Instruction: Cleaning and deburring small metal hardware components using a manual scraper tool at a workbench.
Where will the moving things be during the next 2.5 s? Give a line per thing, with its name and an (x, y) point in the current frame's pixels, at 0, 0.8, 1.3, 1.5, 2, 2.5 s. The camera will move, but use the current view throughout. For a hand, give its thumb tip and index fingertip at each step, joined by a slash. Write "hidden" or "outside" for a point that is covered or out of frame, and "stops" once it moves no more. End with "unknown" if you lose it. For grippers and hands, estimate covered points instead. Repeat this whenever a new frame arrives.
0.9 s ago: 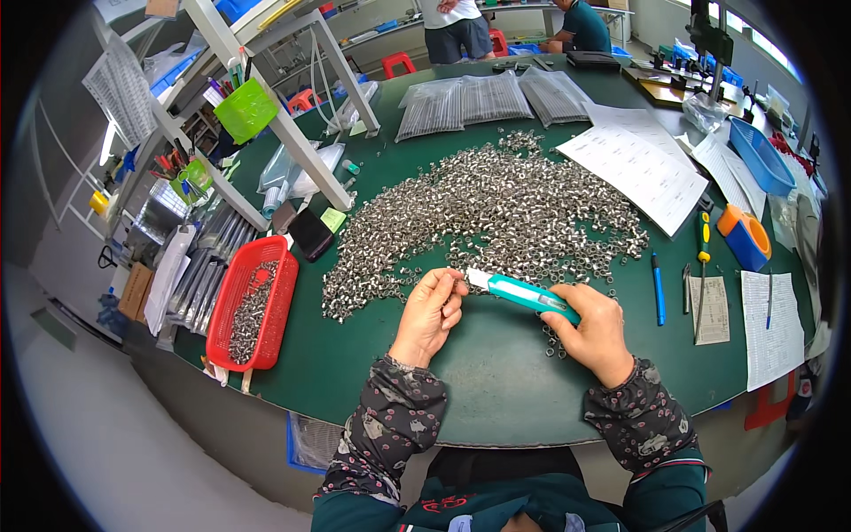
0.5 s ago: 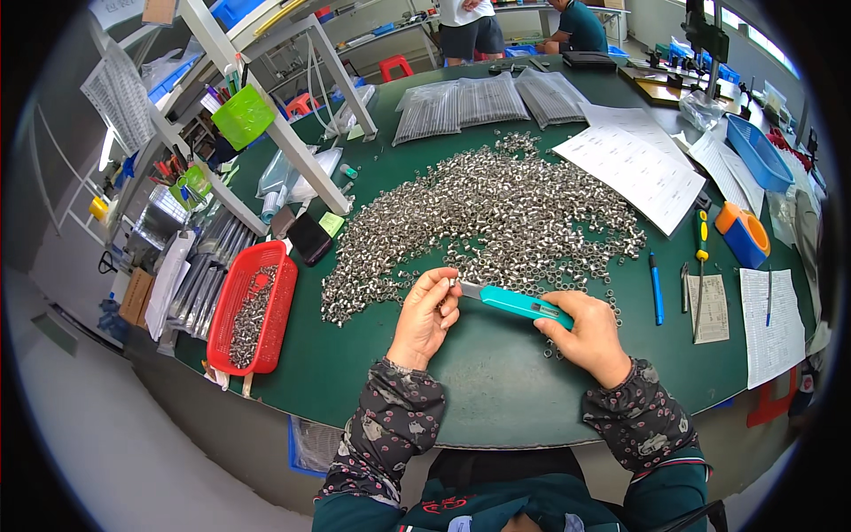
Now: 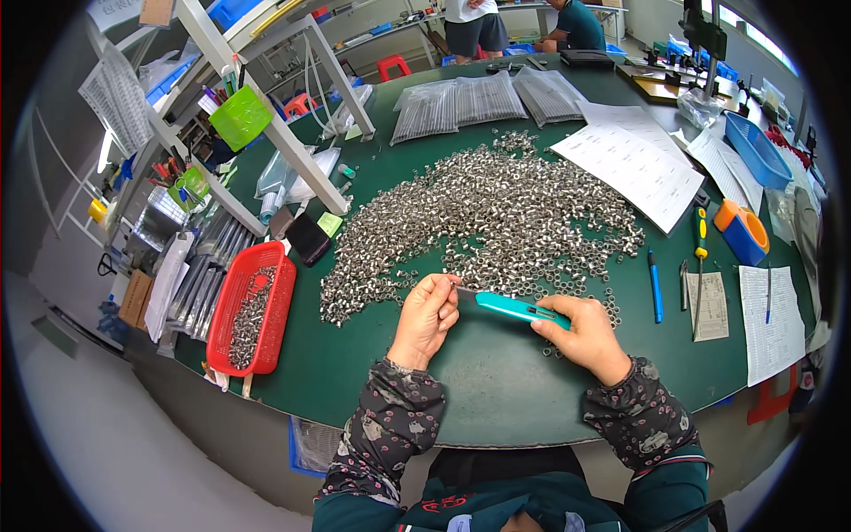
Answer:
teal utility knife: (516, 307) (514, 310) (517, 299) (522, 291) (518, 300) (517, 307)
right hand: (535, 327)/(539, 311) (536, 328)/(539, 313) (539, 321)/(546, 299) (545, 313)/(552, 292) (539, 322)/(543, 302) (539, 325)/(543, 307)

